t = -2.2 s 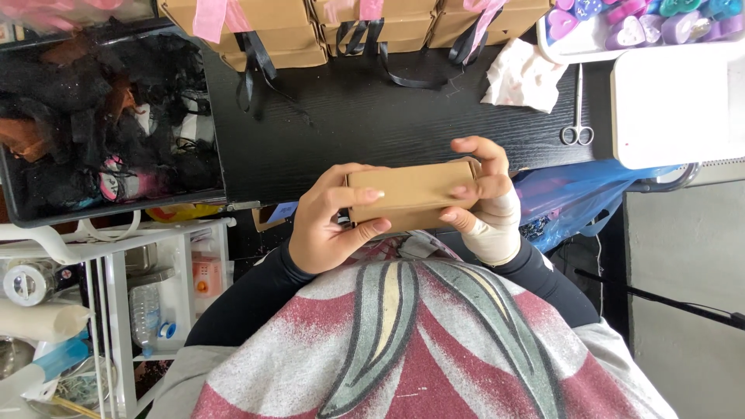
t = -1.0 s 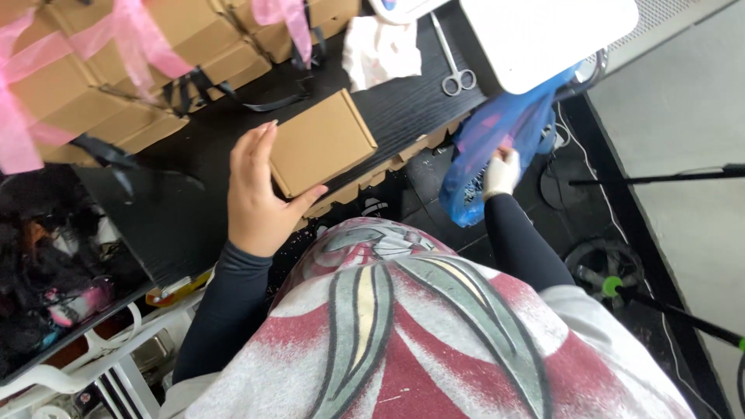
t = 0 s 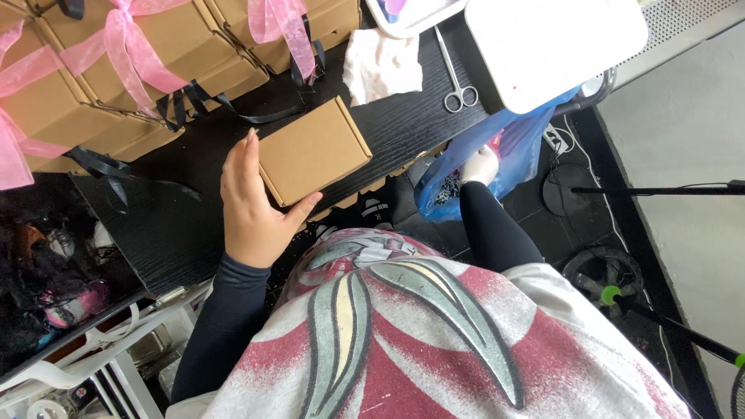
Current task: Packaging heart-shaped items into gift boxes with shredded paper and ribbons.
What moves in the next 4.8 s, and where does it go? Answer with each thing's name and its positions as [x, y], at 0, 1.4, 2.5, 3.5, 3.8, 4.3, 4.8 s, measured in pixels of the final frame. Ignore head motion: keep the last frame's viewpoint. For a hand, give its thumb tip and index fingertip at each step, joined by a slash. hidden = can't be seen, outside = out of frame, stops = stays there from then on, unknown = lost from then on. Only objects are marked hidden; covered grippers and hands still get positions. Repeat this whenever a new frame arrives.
small brown cardboard box: [312, 151] [315, 140] [315, 140] [297, 150] [260, 198] [289, 240] [269, 212]
sheer pink ribbon: [494, 142] [294, 248] [253, 276] [304, 242] [306, 238] [309, 232] [312, 225]
left hand: [317, 193]/[250, 135] [297, 247]/[279, 221] [257, 298]/[205, 213] [236, 247]/[253, 222] [244, 243]/[271, 219] [223, 238]/[257, 213] [221, 218]/[233, 202]
right hand: [471, 146]/[468, 146] [348, 247]/[328, 223] [274, 259]/[252, 228] [302, 213]/[280, 127] [263, 263]/[232, 182] [253, 218]/[240, 182] [286, 181]/[264, 143]

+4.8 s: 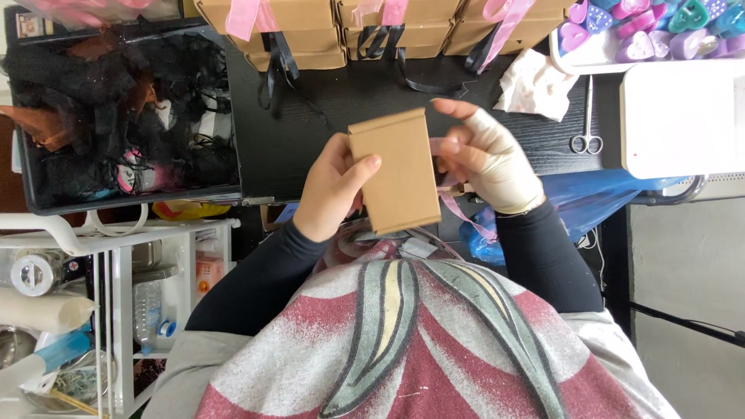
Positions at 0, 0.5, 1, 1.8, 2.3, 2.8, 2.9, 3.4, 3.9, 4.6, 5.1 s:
small brown cardboard box: [395, 171] [400, 151] [394, 158] [368, 130] [405, 167] [403, 165] [403, 165] [405, 164] [401, 161] [412, 160] [408, 160]
sheer pink ribbon: [448, 198] [446, 198] [341, 160] [454, 148] [453, 158] [469, 148] [472, 148] [466, 163] [436, 148] [414, 170] [420, 150]
left hand: [372, 158]/[376, 149] [390, 136]/[361, 126] [325, 145]/[314, 109] [470, 152]/[488, 115] [428, 226]/[455, 114] [420, 218]/[463, 133] [421, 217]/[462, 134] [422, 214]/[449, 142] [441, 170]/[452, 126] [437, 151]/[430, 83] [425, 151]/[431, 89]
right hand: [445, 149]/[437, 107] [420, 147]/[432, 96] [414, 152]/[429, 110] [439, 148]/[434, 139] [471, 138]/[447, 138] [505, 123]/[479, 129] [515, 123]/[489, 126] [550, 191]/[563, 103] [377, 247]/[341, 220] [429, 116]/[438, 79] [438, 115]/[432, 88]

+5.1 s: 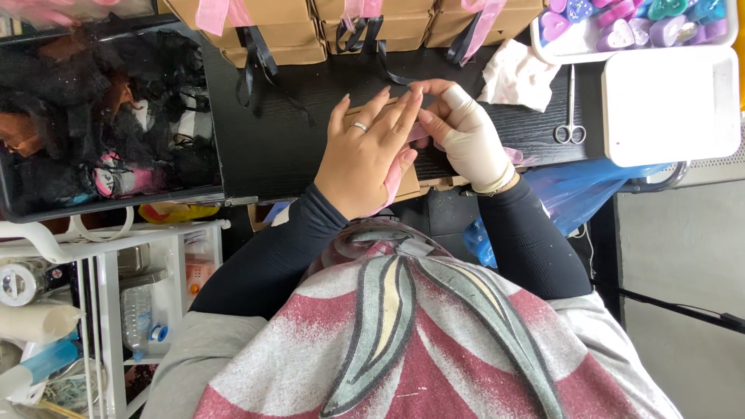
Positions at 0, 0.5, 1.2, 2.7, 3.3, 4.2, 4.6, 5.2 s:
small brown cardboard box: [393, 161] [417, 162] [424, 169] [502, 193] [414, 200] [383, 221] [384, 172] [396, 152]
sheer pink ribbon: [405, 151] [406, 157] [413, 167] [506, 195] [411, 203] [380, 220] [375, 170] [402, 144]
left hand: [410, 152]/[413, 90] [392, 162]/[398, 117] [398, 161]/[402, 117] [346, 226]/[396, 212] [363, 182]/[389, 190] [315, 192]/[370, 195] [346, 147]/[358, 138] [386, 157]/[353, 110]
right hand: [422, 115]/[415, 89] [434, 155]/[446, 142] [453, 180]/[477, 189] [559, 177]/[545, 169] [486, 196]/[476, 195] [456, 225]/[445, 217] [438, 191]/[439, 195] [442, 147]/[441, 162]

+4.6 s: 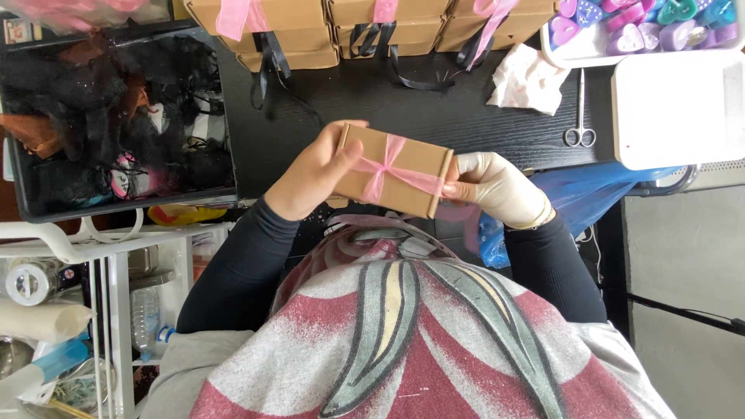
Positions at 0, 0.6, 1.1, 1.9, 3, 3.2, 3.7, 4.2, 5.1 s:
small brown cardboard box: [391, 171] [405, 151] [408, 151] [409, 162] [413, 164] [415, 164] [417, 162] [422, 169] [408, 150]
sheer pink ribbon: [383, 169] [411, 143] [424, 145] [400, 142] [411, 154] [411, 153] [409, 157] [419, 154] [414, 153]
left hand: [356, 146]/[366, 137] [394, 157]/[362, 109] [417, 203]/[408, 177] [372, 160]/[376, 107] [411, 171]/[404, 149] [415, 175]/[402, 146] [409, 171]/[402, 161] [409, 167]/[405, 165] [399, 145]/[397, 138]
right hand: [446, 191]/[446, 194] [451, 146]/[449, 162] [456, 144]/[448, 157] [462, 154]/[451, 170] [469, 164]/[450, 173] [468, 167]/[450, 174] [453, 179]/[437, 181] [418, 201]/[435, 170] [538, 254]/[532, 237]

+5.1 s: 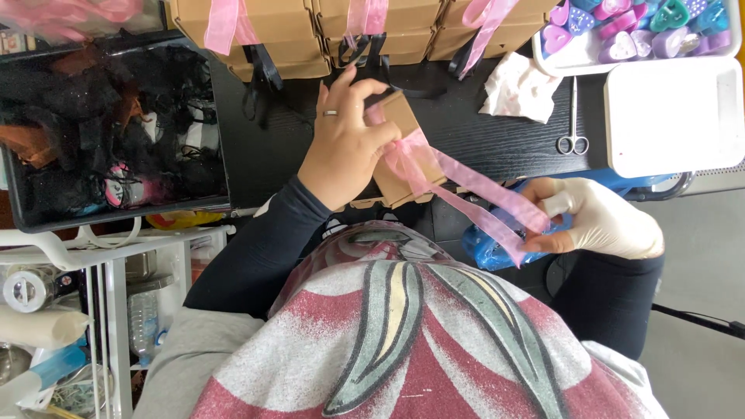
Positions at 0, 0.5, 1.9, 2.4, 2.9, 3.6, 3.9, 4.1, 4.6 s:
small brown cardboard box: [399, 149] [431, 164] [380, 168] stops
sheer pink ribbon: [405, 151] [432, 162] [394, 165] [389, 166] [393, 169] [392, 161] [395, 161] [398, 163] [401, 173]
left hand: [391, 143]/[389, 137] [432, 175]/[422, 153] [334, 175]/[310, 186] [343, 205]/[337, 211] [386, 178]/[407, 164] [393, 171]/[396, 159] [391, 165]/[401, 156] [391, 165]/[391, 155] [396, 177]/[404, 127]
right hand: [530, 251]/[525, 235] [462, 186]/[479, 128] [421, 165]/[410, 152] [419, 170]/[398, 164] [429, 180]/[411, 170] [416, 160]/[410, 152] [415, 159]/[416, 142] [423, 161]/[438, 159] [444, 140]/[439, 156]

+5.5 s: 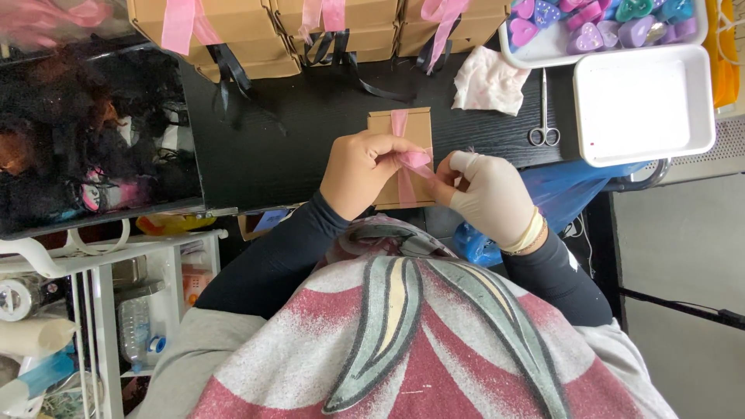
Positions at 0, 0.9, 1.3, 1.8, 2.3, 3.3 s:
small brown cardboard box: [400, 158] [412, 173] [407, 165] [404, 162] stops
left hand: [404, 157]/[415, 146] [413, 173]/[425, 166] [415, 164]/[414, 125] [406, 170]/[401, 125] [349, 163]/[332, 150] [352, 162]/[347, 146]
right hand: [428, 188]/[440, 184] [426, 161]/[445, 159] [420, 178]/[428, 146] [440, 146]/[445, 150] [462, 138]/[463, 145] [467, 146]/[472, 149]

